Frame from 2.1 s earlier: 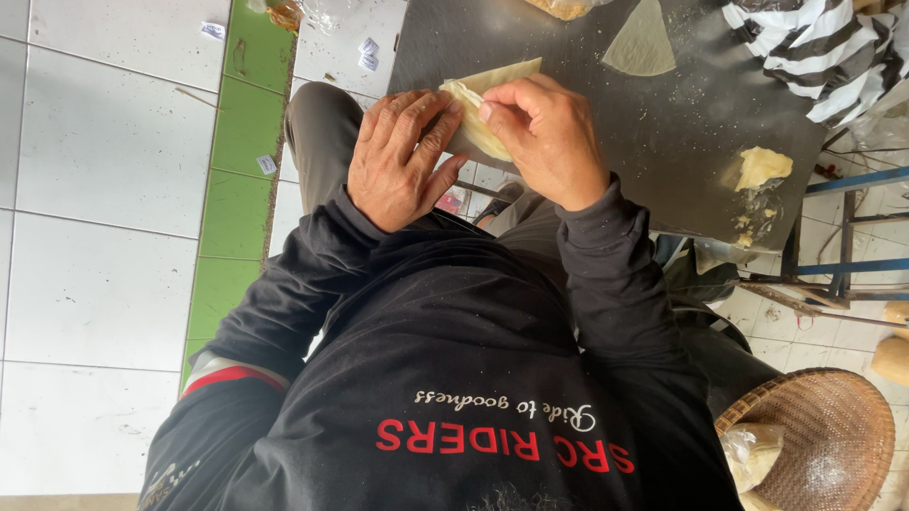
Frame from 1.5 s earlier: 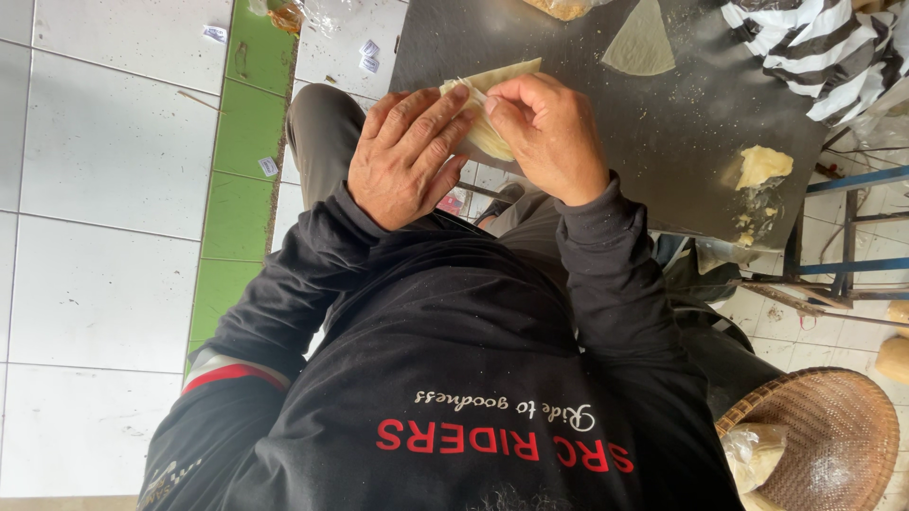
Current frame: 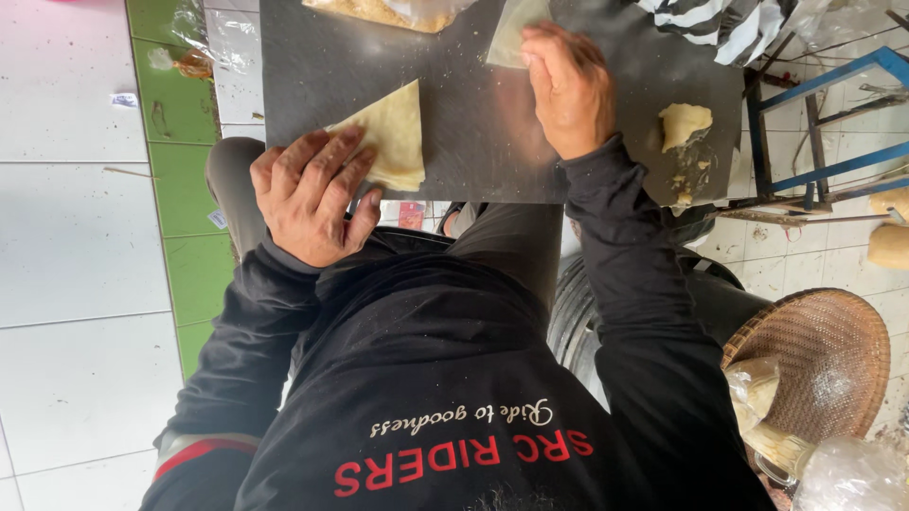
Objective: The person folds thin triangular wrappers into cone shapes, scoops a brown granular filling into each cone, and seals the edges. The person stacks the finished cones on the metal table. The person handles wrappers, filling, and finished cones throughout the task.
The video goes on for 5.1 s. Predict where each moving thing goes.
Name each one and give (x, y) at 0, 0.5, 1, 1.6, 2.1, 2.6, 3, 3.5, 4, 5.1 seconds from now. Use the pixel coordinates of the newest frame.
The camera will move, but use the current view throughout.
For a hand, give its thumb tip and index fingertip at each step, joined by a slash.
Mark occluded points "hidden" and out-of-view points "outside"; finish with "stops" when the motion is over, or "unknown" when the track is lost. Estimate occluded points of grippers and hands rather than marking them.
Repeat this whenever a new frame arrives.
thin pale triangular wrapper: (389, 133) (389, 133) (389, 133) (389, 133) (389, 133) (382, 130) (382, 122) (380, 120) (383, 110) (528, 42)
left hand: (377, 183)/(365, 149) (378, 184)/(367, 157) (382, 184)/(369, 156) (382, 185)/(370, 154) (384, 187)/(348, 158) (386, 192)/(350, 154) (381, 191)/(359, 148) stops
right hand: (535, 50)/(536, 40) (537, 57)/(535, 50) (541, 72)/(531, 61) (530, 77)/(523, 63) (426, 150)/(435, 123) (389, 161)/(393, 145) (383, 152)/(393, 141) (382, 151)/(386, 129) (377, 156)/(380, 132) (572, 45)/(576, 30)

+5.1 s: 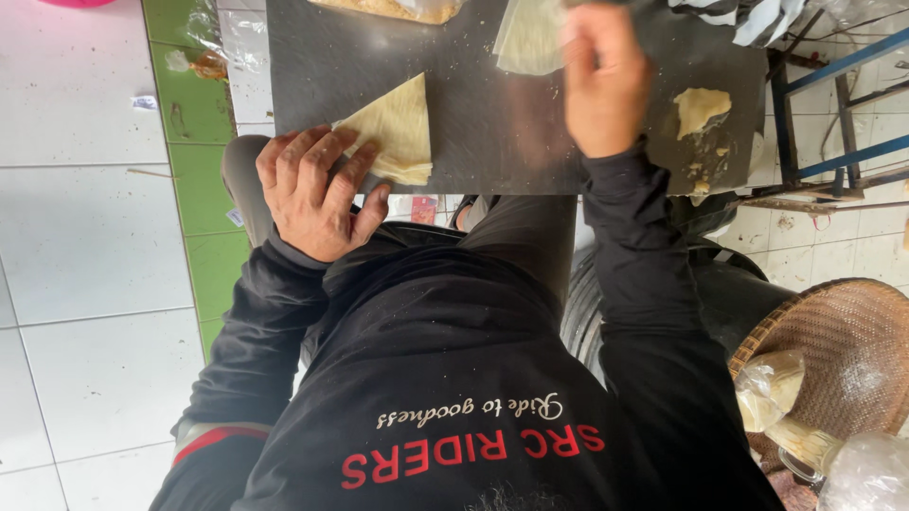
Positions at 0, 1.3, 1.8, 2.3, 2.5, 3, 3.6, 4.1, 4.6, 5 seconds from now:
thin pale triangular wrapper: (396, 129) (396, 129) (396, 129) (396, 129) (382, 113) (384, 111) (412, 85) (525, 43) stops
left hand: (385, 181)/(367, 146) (385, 181)/(366, 146) (386, 181)/(364, 147) (383, 178)/(348, 140) (388, 181)/(351, 142) (388, 184)/(362, 147) (379, 181)/(364, 133) stops
right hand: (578, 36)/(583, 21) (534, 58)/(540, 49) (525, 78)/(532, 62) (432, 140)/(444, 104) (378, 156)/(382, 133) (384, 146)/(382, 122) (421, 96)/(417, 87) (558, 40)/(556, 25) (526, 78)/(522, 65) (526, 87)/(520, 69)

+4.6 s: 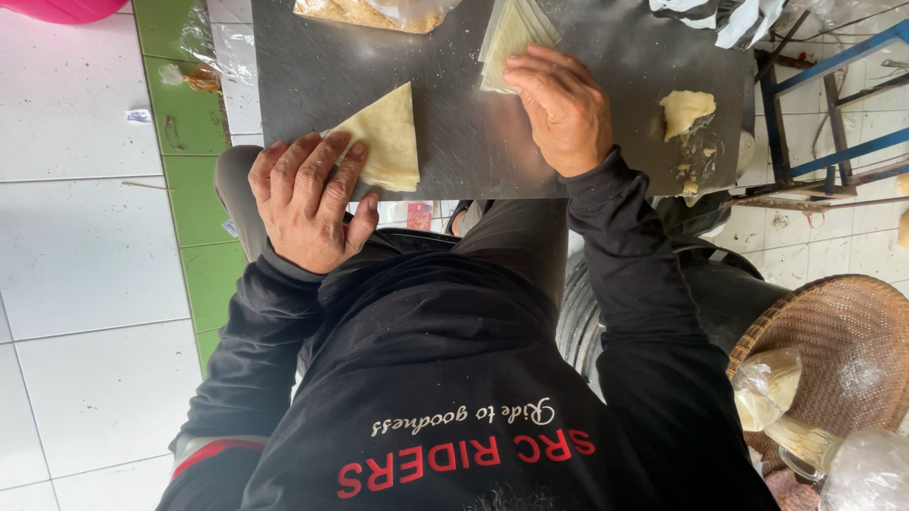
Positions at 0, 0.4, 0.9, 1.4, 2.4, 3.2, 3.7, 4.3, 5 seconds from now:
thin pale triangular wrapper: (384, 135) (384, 135) (384, 135) (378, 136) (368, 122) (518, 54) (513, 63) (513, 70) (500, 85)
left hand: (373, 190)/(357, 148) (373, 189)/(356, 146) (374, 189)/(345, 151) (378, 194)/(338, 160) (377, 191)/(357, 150) (380, 188)/(362, 145) (379, 188)/(362, 147) (382, 187)/(361, 146) (383, 190)/(352, 160)
right hand: (514, 85)/(510, 73) (515, 94)/(509, 78) (492, 113)/(497, 69) (386, 166)/(386, 155) (368, 161)/(370, 134) (556, 31)/(553, 21) (522, 89)/(524, 84) (519, 108)/(521, 92) (385, 162)/(387, 146)

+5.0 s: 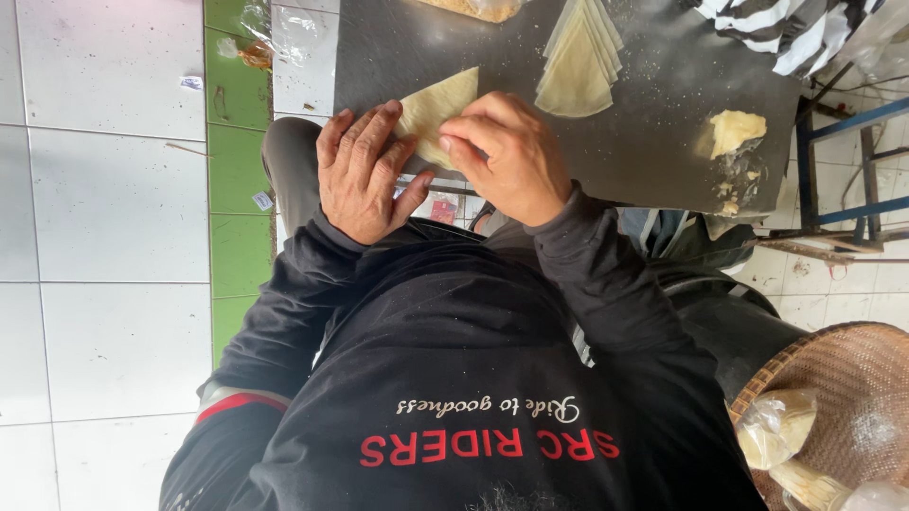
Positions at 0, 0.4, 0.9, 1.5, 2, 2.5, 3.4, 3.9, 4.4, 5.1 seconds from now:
thin pale triangular wrapper: (439, 112) (439, 106) (439, 101) (439, 95) (429, 99) (605, 50) (577, 76) (574, 87) stops
left hand: (431, 171)/(407, 137) (431, 172)/(415, 127) (429, 171)/(412, 127) (429, 172)/(414, 127) (432, 173)/(416, 124) (434, 171)/(421, 123) (435, 170)/(418, 123) (433, 170)/(414, 122) (434, 174)/(403, 129) (435, 177)/(414, 125)
right hand: (440, 143)/(444, 128) (437, 144)/(444, 130) (439, 132)/(442, 120) (435, 118)/(439, 115) (422, 133)/(432, 109) (636, 47)/(633, 35) (579, 105)/(578, 85) (548, 129)/(580, 86) (437, 144)/(442, 129) (444, 127)/(447, 120)

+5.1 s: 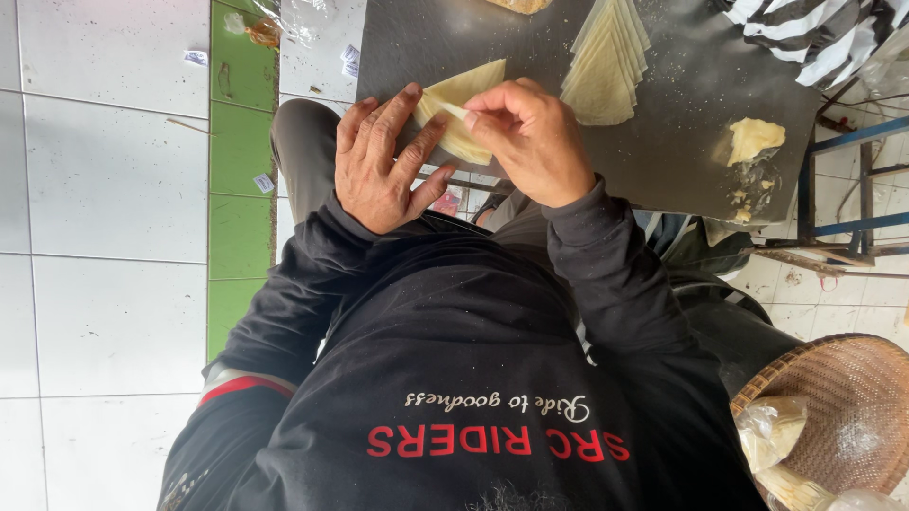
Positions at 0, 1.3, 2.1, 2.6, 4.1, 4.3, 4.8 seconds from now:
thin pale triangular wrapper: (463, 94) (601, 84) (603, 94) (603, 94) (603, 94) (603, 94) hidden
thin pale triangular wrapper: hidden (471, 103) (471, 103) (466, 96) (463, 83) (498, 83) (595, 85)
right hand: (468, 118)/(471, 111) (601, 111)/(602, 102) (581, 140)/(606, 103) (467, 144)/(475, 121) (458, 111)/(462, 99) (520, 79)/(521, 71) (618, 94)/(622, 81)

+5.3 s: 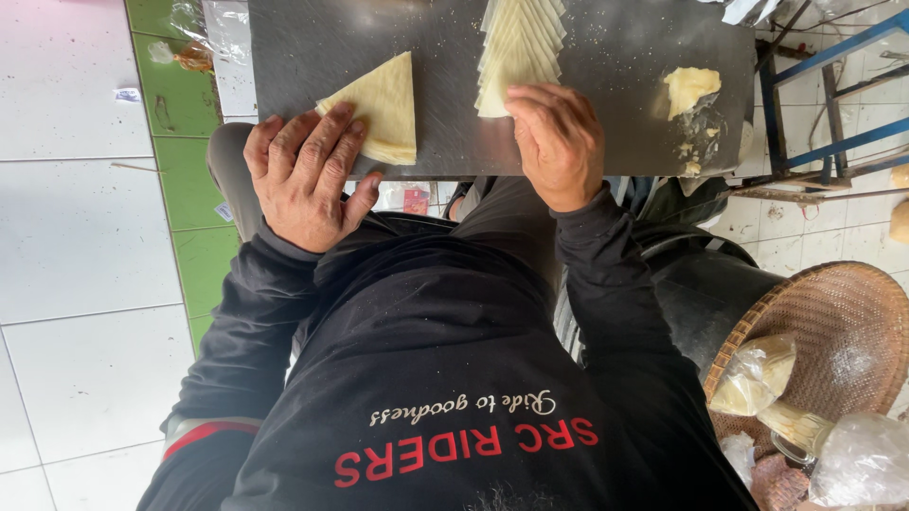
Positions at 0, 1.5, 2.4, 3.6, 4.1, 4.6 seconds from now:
thin pale triangular wrapper: (382, 108) (374, 105) (375, 93) (503, 89) (506, 90) (513, 103)
right hand: (517, 111)/(514, 102) (375, 142)/(378, 125) (372, 120)/(375, 105) (513, 112)/(513, 98) (499, 130)/(504, 109) (403, 144)/(413, 116)

